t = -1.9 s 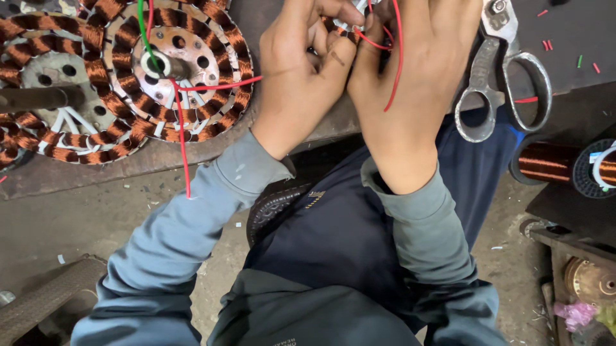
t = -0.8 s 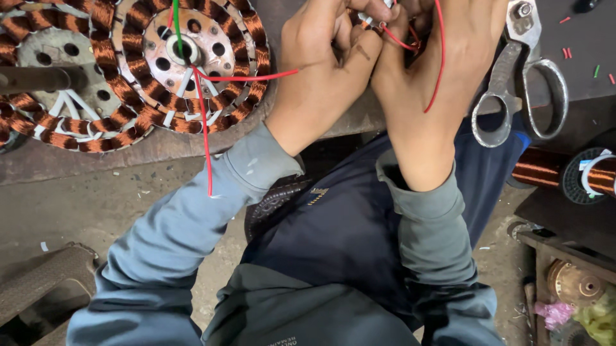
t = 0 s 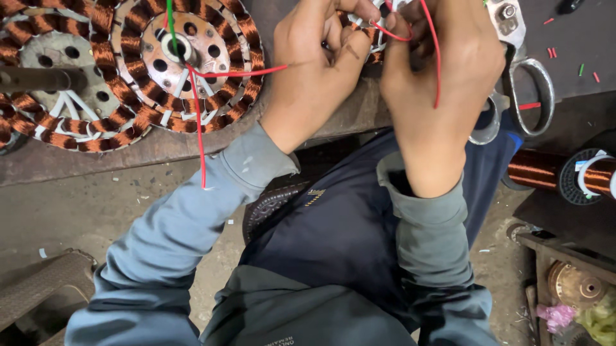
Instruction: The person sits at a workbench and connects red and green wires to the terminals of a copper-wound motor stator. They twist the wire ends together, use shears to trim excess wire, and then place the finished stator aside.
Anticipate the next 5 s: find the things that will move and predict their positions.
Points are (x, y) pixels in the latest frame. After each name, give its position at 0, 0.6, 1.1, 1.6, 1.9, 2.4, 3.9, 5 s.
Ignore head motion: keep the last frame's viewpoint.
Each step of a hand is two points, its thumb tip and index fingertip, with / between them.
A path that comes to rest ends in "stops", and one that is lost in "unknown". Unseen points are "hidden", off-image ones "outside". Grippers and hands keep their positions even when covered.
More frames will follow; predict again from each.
copper-wound motor stator: (366, 17) (366, 1) outside outside outside outside outside outside
red lead wires: (429, 24) (423, 11) outside outside (389, 25) (450, 10) (419, 23) (436, 19)
left hand: (359, 29)/(356, 9) (361, 2)/outside outside outside/(338, 4) (379, 28)/(364, 32) (371, 17)/outside (364, 30)/(354, 7) (362, 25)/(342, 5)
right hand: (406, 32)/(420, 18) (396, 3)/outside outside outside outside outside (406, 14)/(425, 1) outside

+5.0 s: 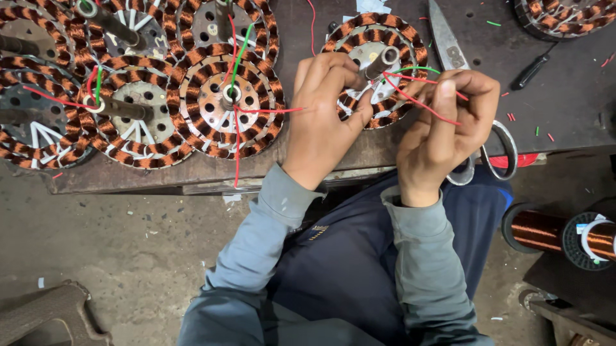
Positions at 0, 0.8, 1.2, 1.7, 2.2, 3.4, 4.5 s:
copper-wound motor stator: (373, 71) (369, 69) (371, 71) (369, 71) (367, 73) (367, 67) (359, 57)
red lead wires: (419, 98) (390, 98) (368, 103) stops
green lead wire: (416, 68) (416, 68) (416, 68) (404, 69) (431, 74) (425, 74) (363, 49)
left hand: (366, 99)/(352, 87) (355, 89)/(349, 75) (361, 93)/(357, 53) (361, 90)/(352, 55) (359, 89)/(350, 54) (355, 93)/(354, 77) (344, 103)/(355, 84)
right hand: (447, 86)/(451, 87) (437, 78)/(444, 69) (407, 60)/(426, 51) (418, 62)/(431, 65) (416, 81)/(451, 68) (450, 89)/(450, 90) (401, 80)/(409, 86)

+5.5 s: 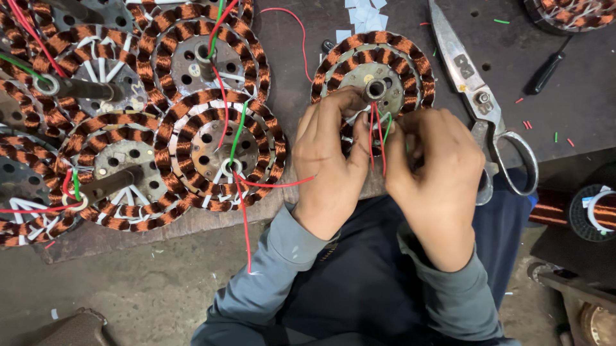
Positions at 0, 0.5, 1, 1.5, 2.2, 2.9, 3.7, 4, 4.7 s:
copper-wound motor stator: (373, 92) (372, 93) (375, 93) (371, 94) (381, 98) (372, 82) (389, 93) (396, 100) (400, 116)
red lead wires: (376, 137) (376, 137) (376, 137) (376, 137) (376, 137) (366, 109) (356, 124) (358, 128) (386, 136)
green lead wire: (388, 125) (382, 117) (395, 117) (392, 116) (398, 117) (402, 65) (407, 90) (408, 86) (412, 103)
left hand: (360, 120)/(354, 99) (361, 119)/(351, 95) (363, 121)/(353, 95) (360, 120)/(349, 97) (397, 115)/(363, 80) (381, 95)/(365, 86) (386, 105)/(380, 91) (388, 103)/(381, 96) (397, 116)/(390, 110)
right hand: (398, 131)/(406, 134) (393, 123)/(396, 116) (406, 140)/(407, 127) (395, 127)/(405, 129) (400, 127)/(411, 125) (391, 101)/(404, 91) (409, 112)/(424, 114) (410, 109)/(421, 113) (415, 111)/(425, 110)

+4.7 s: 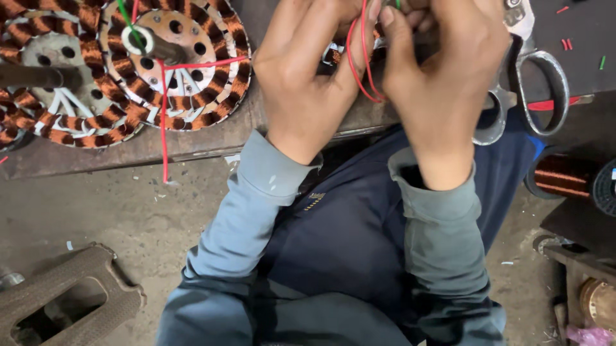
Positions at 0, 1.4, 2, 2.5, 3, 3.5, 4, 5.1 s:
copper-wound motor stator: (371, 14) outside outside outside outside stops
red lead wires: (358, 53) (385, 38) stops
green lead wire: (395, 8) hidden hidden outside (367, 7) outside outside hidden
left hand: (368, 17)/(357, 4) outside (358, 7)/outside (362, 13)/outside (349, 16)/outside (349, 19)/outside (348, 22)/outside (347, 14)/outside
right hand: (399, 22)/(411, 16) (386, 29)/(405, 25) (383, 21)/(399, 12) (385, 23)/(404, 20) (394, 28)/(410, 26) (395, 28)/(410, 24) (382, 32)/(404, 11) (381, 17)/outside

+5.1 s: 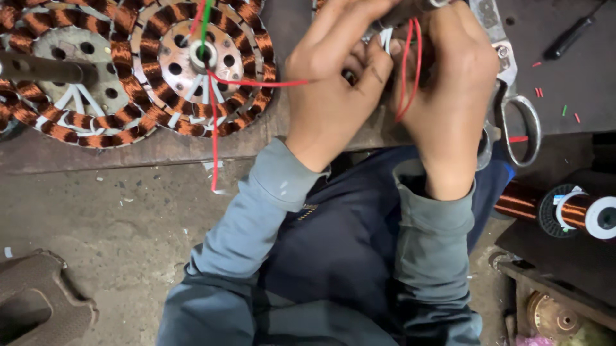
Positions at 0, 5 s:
right hand: (406, 52)/(425, 39) (471, 131)/(474, 127)

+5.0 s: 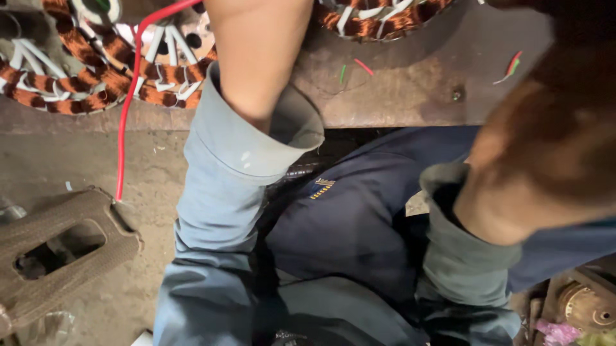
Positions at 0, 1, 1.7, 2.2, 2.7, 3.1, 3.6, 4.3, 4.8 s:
copper-wound motor stator: hidden hidden hidden hidden (402, 4) outside outside outside outside

